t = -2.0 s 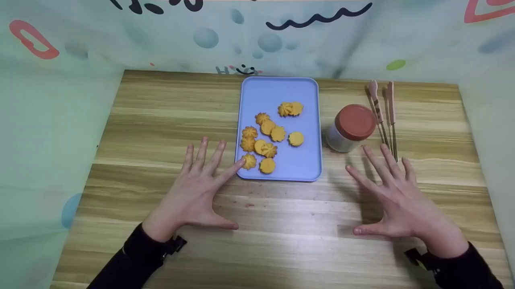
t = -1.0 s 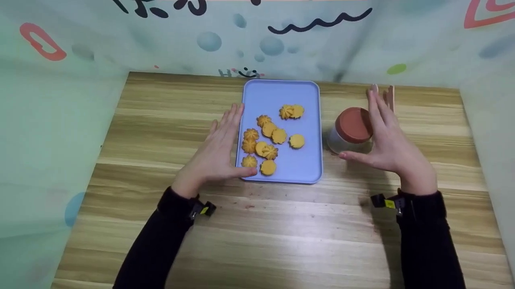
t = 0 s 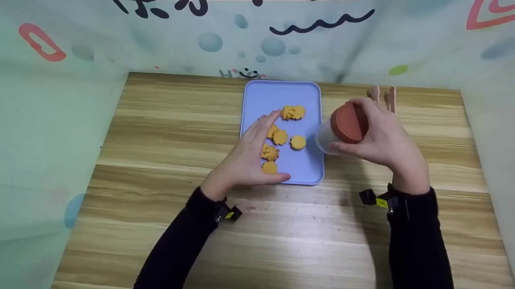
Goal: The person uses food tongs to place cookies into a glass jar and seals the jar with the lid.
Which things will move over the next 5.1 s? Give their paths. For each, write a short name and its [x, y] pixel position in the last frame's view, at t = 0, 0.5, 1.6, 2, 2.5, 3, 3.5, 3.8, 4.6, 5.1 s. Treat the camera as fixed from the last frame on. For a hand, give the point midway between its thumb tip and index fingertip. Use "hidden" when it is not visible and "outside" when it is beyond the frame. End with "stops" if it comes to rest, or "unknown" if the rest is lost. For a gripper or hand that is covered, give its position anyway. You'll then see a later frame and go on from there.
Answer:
clear glass jar: [334, 134] [302, 145] [299, 168] [298, 169] [299, 171] [302, 176] [302, 176] [298, 169] stops
red-brown jar lid: [350, 123] [319, 133] [308, 163] [310, 166] [311, 170] [313, 176] [314, 176] [312, 166] [309, 158] [311, 163]
left hand: [283, 140] [296, 151] [308, 164] [303, 160] [304, 163] [307, 171] [308, 173] [306, 166] [300, 157] [301, 158]
right hand: [340, 120] [309, 130] [297, 158] [299, 163] [298, 166] [300, 173] [297, 177] [298, 160] [299, 150] [298, 159]

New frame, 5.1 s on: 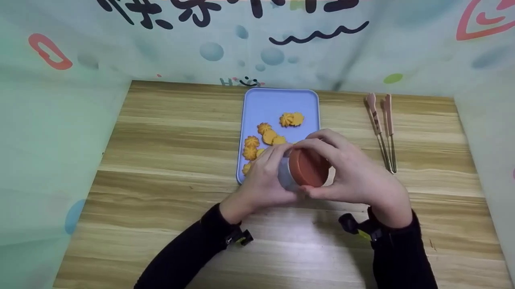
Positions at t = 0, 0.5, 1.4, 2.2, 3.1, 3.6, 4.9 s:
clear glass jar: [295, 171] [295, 175] [293, 164] [296, 171] [298, 166] [298, 168] [305, 181]
red-brown jar lid: [310, 167] [310, 171] [307, 158] [314, 168] [334, 148] [346, 134] [342, 141]
left hand: [300, 163] [303, 170] [295, 155] [300, 164] [299, 162] [299, 164] [306, 180]
right hand: [298, 163] [298, 175] [300, 144] [303, 167] [328, 141] [341, 126] [343, 127]

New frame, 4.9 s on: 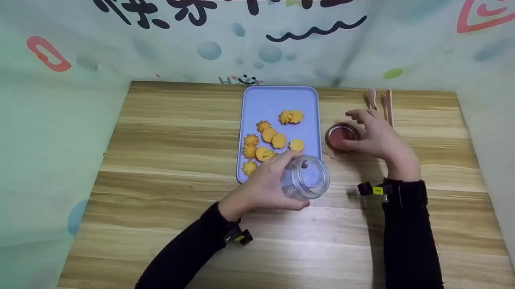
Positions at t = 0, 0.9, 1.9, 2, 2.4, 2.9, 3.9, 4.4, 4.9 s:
clear glass jar: [304, 178] [295, 204] stops
pink food tongs: [383, 126] [383, 126] [383, 125] [384, 125] [386, 122] [359, 106] [325, 147] [326, 143] [330, 137]
round golden cookie: [297, 145] [297, 145] [297, 145] [297, 145] [297, 145] [297, 145] [297, 145] [298, 142] [302, 132]
left hand: [305, 177] [300, 202] stops
right hand: [342, 123] [344, 121] [384, 118] [381, 122] [384, 121] [360, 105] [330, 148] [329, 147] [334, 135]

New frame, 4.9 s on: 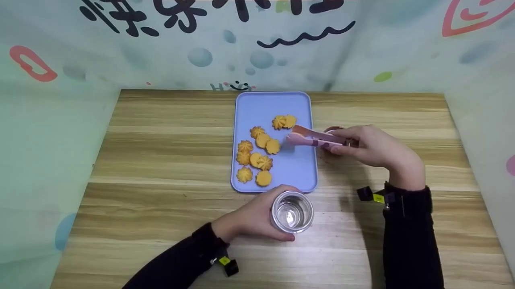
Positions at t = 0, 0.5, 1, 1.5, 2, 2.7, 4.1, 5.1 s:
pink food tongs: [324, 141] [331, 162] [324, 196] [323, 197] [319, 154] [314, 125] [314, 133] [332, 149]
round golden cookie: [296, 136] [294, 161] [291, 204] [289, 210] [295, 219] stops
round golden cookie: [290, 122] [290, 122] [290, 122] [290, 122] [290, 122] [290, 122] [291, 124] [296, 144]
right hand: [328, 139] [339, 162] [333, 191] [332, 195] [328, 156] [317, 127] [318, 137] [344, 152]

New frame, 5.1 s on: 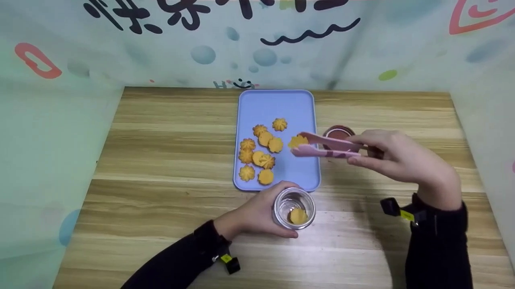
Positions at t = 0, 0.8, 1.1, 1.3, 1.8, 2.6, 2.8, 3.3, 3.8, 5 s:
pink food tongs: [336, 149] [333, 195] [332, 200] [331, 200] [329, 195] [311, 139] [305, 144] [302, 150] stops
round golden cookie: [299, 143] [294, 203] [295, 210] [295, 209] [288, 205] stops
right hand: [347, 151] [343, 192] [341, 196] [339, 197] [338, 192] [319, 139] [310, 142] [305, 147] stops

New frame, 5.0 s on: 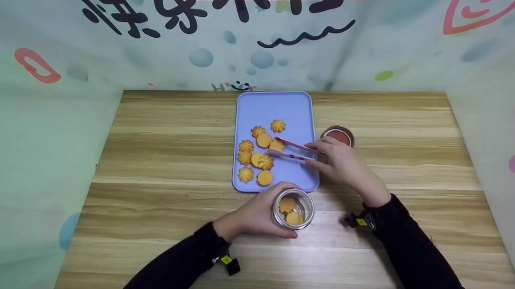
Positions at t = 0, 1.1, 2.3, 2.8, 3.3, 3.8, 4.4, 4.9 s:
pink food tongs: [301, 153] [334, 185] [328, 202] [326, 202] [323, 194] [321, 170] [319, 140] [302, 129]
round golden cookie: [276, 146] [295, 188] [293, 208] [291, 203] stops
right hand: [305, 149] [346, 180] [333, 198] [333, 197] [333, 190] [333, 167] [322, 139] [306, 127]

